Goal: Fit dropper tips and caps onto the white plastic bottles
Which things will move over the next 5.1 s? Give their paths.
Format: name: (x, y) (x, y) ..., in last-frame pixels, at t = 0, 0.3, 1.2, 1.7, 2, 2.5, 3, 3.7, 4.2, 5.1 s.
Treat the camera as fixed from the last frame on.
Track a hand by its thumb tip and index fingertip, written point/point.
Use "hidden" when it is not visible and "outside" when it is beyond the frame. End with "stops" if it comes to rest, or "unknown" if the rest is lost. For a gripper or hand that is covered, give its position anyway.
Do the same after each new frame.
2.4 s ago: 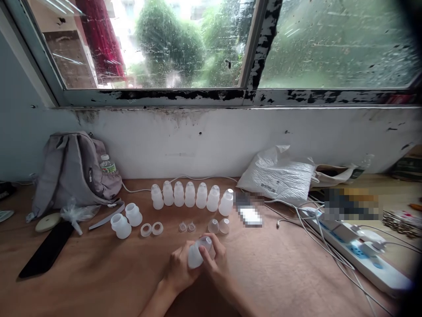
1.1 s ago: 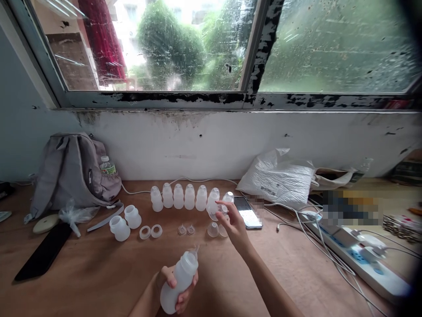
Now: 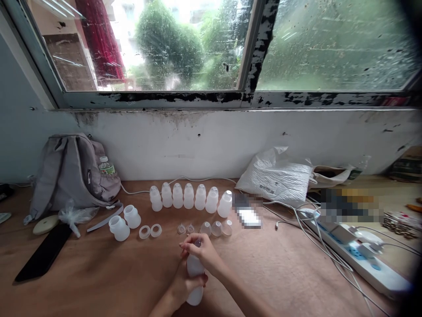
white plastic bottle: (194, 279) (188, 293) (184, 281) (189, 251) (188, 251) (156, 217) (144, 208) stops
white screw ring: (195, 251) (195, 256) (193, 250) (206, 227) (207, 227) (203, 234) (202, 244) (192, 248) (188, 250) (165, 229)
clear silicone tip: (198, 243) (198, 247) (196, 242) (209, 223) (210, 225) (205, 231) (204, 240) (196, 245) (192, 245) (198, 225)
left hand: (205, 278)/(203, 266) (189, 283)/(201, 282) (189, 271)/(199, 267) (196, 260)/(191, 241) (194, 258)/(186, 229) (160, 212)/(155, 207) (148, 202)/(142, 199) (198, 261)/(196, 236) (195, 257)/(195, 243) (180, 238)/(184, 232)
right hand: (180, 245)/(181, 249) (186, 255)/(176, 252) (196, 233)/(199, 238) (210, 217)/(210, 219) (210, 219)/(208, 222) (205, 227)/(204, 229) (204, 236)/(202, 239) (200, 246)/(196, 242) (201, 249)/(191, 245) (203, 225)/(197, 222)

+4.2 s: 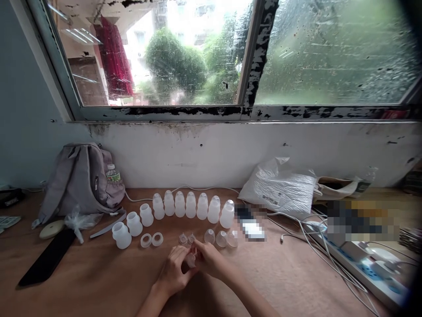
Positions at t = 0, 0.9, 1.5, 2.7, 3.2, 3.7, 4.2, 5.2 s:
white plastic bottle: (158, 208) (158, 208) (158, 208) (158, 208) (159, 209) (187, 252) (186, 253) (221, 267)
clear bottle cap: (157, 198) (157, 198) (157, 198) (157, 198) (156, 199) (172, 235) (172, 241) (161, 247)
white screw ring: (189, 261) (167, 238) stops
clear silicone tip: (193, 254) (200, 235) hidden (199, 239) stops
left hand: (197, 268)/(196, 253) (181, 247)/(185, 241) (197, 258)/(197, 244) (182, 243)/(185, 232) (161, 198)/(155, 197) (176, 230)/(174, 228) (171, 231)/(173, 233) (154, 242)/(160, 242)
right hand: (203, 260)/(192, 255) (204, 235)/(199, 231) (202, 238)/(199, 237) (210, 235)/(205, 233) (208, 228)/(205, 230) (185, 274)/(181, 244) (190, 272)/(191, 255) (219, 277)/(217, 261)

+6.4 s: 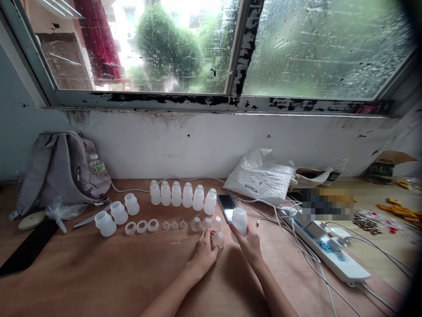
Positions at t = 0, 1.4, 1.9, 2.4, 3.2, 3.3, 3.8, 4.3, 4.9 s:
white plastic bottle: (240, 222) (166, 268) (173, 266) (173, 268) (169, 268) (170, 269) (172, 244) (164, 238) (142, 197)
white screw ring: (239, 214) (172, 237) (180, 241) (181, 241) (179, 242) (181, 243) (185, 222) (187, 223) (182, 248)
clear silicone tip: (238, 206) (176, 229) (184, 233) (186, 233) (184, 235) (185, 235) (189, 219) (190, 220) (184, 242)
left hand: (218, 247)/(218, 233) (164, 250)/(179, 260) (168, 240)/(190, 250) (173, 243)/(190, 254) (167, 241)/(187, 254) (169, 241)/(189, 253) (175, 246)/(171, 232) (168, 233)/(166, 226) (146, 192)/(143, 189)
right hand: (232, 224)/(236, 224) (174, 240)/(172, 229) (182, 223)/(189, 229) (186, 229)/(189, 231) (184, 230)/(191, 235) (184, 229)/(193, 238) (193, 217)/(193, 219) (194, 219)/(193, 220) (189, 240)/(183, 240)

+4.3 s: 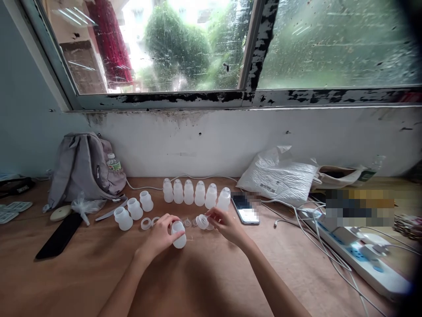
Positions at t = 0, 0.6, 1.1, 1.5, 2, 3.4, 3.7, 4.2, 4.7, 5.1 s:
white plastic bottle: (178, 235) (156, 195) stops
white plastic bottle: (168, 192) (168, 192) (168, 192) (168, 192) (168, 192) (166, 192) (181, 229) (198, 254) (198, 275) (198, 275)
clear bottle cap: (167, 182) (167, 182) (167, 182) (167, 182) (167, 182) (164, 183) (173, 220) (207, 241) (217, 246) (217, 243)
white screw ring: (202, 222) (197, 244) (191, 244) (185, 247) (156, 241) (142, 235) stops
clear silicone tip: (204, 218) (198, 239) (195, 241) (188, 244) (181, 235) (178, 232) stops
left hand: (182, 230)/(180, 223) (159, 190)/(156, 187) (165, 204)/(167, 195) (188, 253)/(191, 240) (157, 245)/(157, 234) (168, 182)/(164, 180) (178, 222)/(175, 211) (205, 265)/(200, 242) (198, 281)/(208, 285) (193, 262)/(206, 287)
right hand: (208, 218)/(206, 219) (202, 239)/(196, 238) (195, 244)/(194, 241) (194, 247)/(192, 244) (185, 241)/(182, 236) (208, 236)/(205, 234) (206, 239)/(201, 234) (209, 245)/(205, 233) (212, 240)/(219, 253) (217, 237)/(212, 247)

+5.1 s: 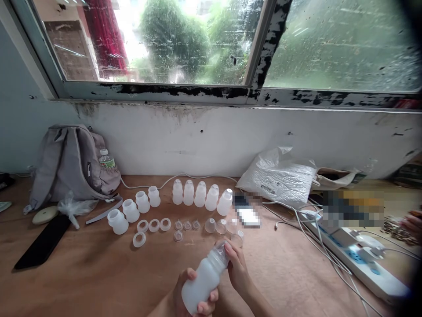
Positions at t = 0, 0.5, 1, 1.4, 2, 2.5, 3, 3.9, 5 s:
white plastic bottle: (202, 284) (199, 285) (191, 260) (204, 271) (199, 285) (198, 285) (201, 284) (194, 262) (166, 196)
clear bottle cap: (223, 251) (234, 228) (225, 239) stops
white screw ring: (218, 259) (211, 261) (192, 235) (210, 252) (210, 260) (212, 258) (215, 256) (212, 254) (202, 263)
clear silicone tip: hidden (216, 253) (192, 225) (214, 244) (215, 254) (216, 250) (218, 246) (215, 248) (202, 260)
left hand: (197, 270)/(211, 298) (193, 274)/(213, 298) (189, 248)/(202, 254) (214, 283)/(210, 273) (192, 282)/(208, 303) (195, 256)/(217, 276) (204, 276)/(210, 266) (197, 273)/(193, 239) (168, 191)/(168, 184)
right hand: (223, 244)/(217, 254) (233, 228)/(235, 219) (224, 238)/(226, 230) (216, 245)/(213, 245) (216, 267)/(203, 251) (217, 243)/(217, 249) (221, 241)/(215, 236) (216, 242)/(212, 240) (202, 266)/(197, 253)

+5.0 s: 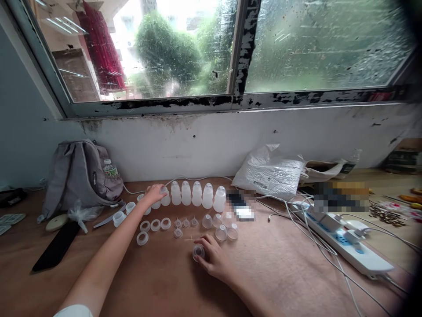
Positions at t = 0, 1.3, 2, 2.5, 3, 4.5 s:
white screw ring: (198, 253) (175, 255) (177, 253) (157, 237) stops
clear silicone tip: (199, 250) (181, 253) (183, 253) (187, 234) stops
left hand: (166, 192)/(166, 186) (176, 264)/(179, 248) (180, 265)/(181, 249) (160, 241)/(158, 232) (155, 239)/(153, 226) (176, 191)/(175, 186)
right hand: (199, 256)/(194, 244) (185, 259)/(182, 254) (189, 256)/(186, 250) (190, 238)/(186, 234) (193, 235)/(189, 229) (200, 242)/(197, 239)

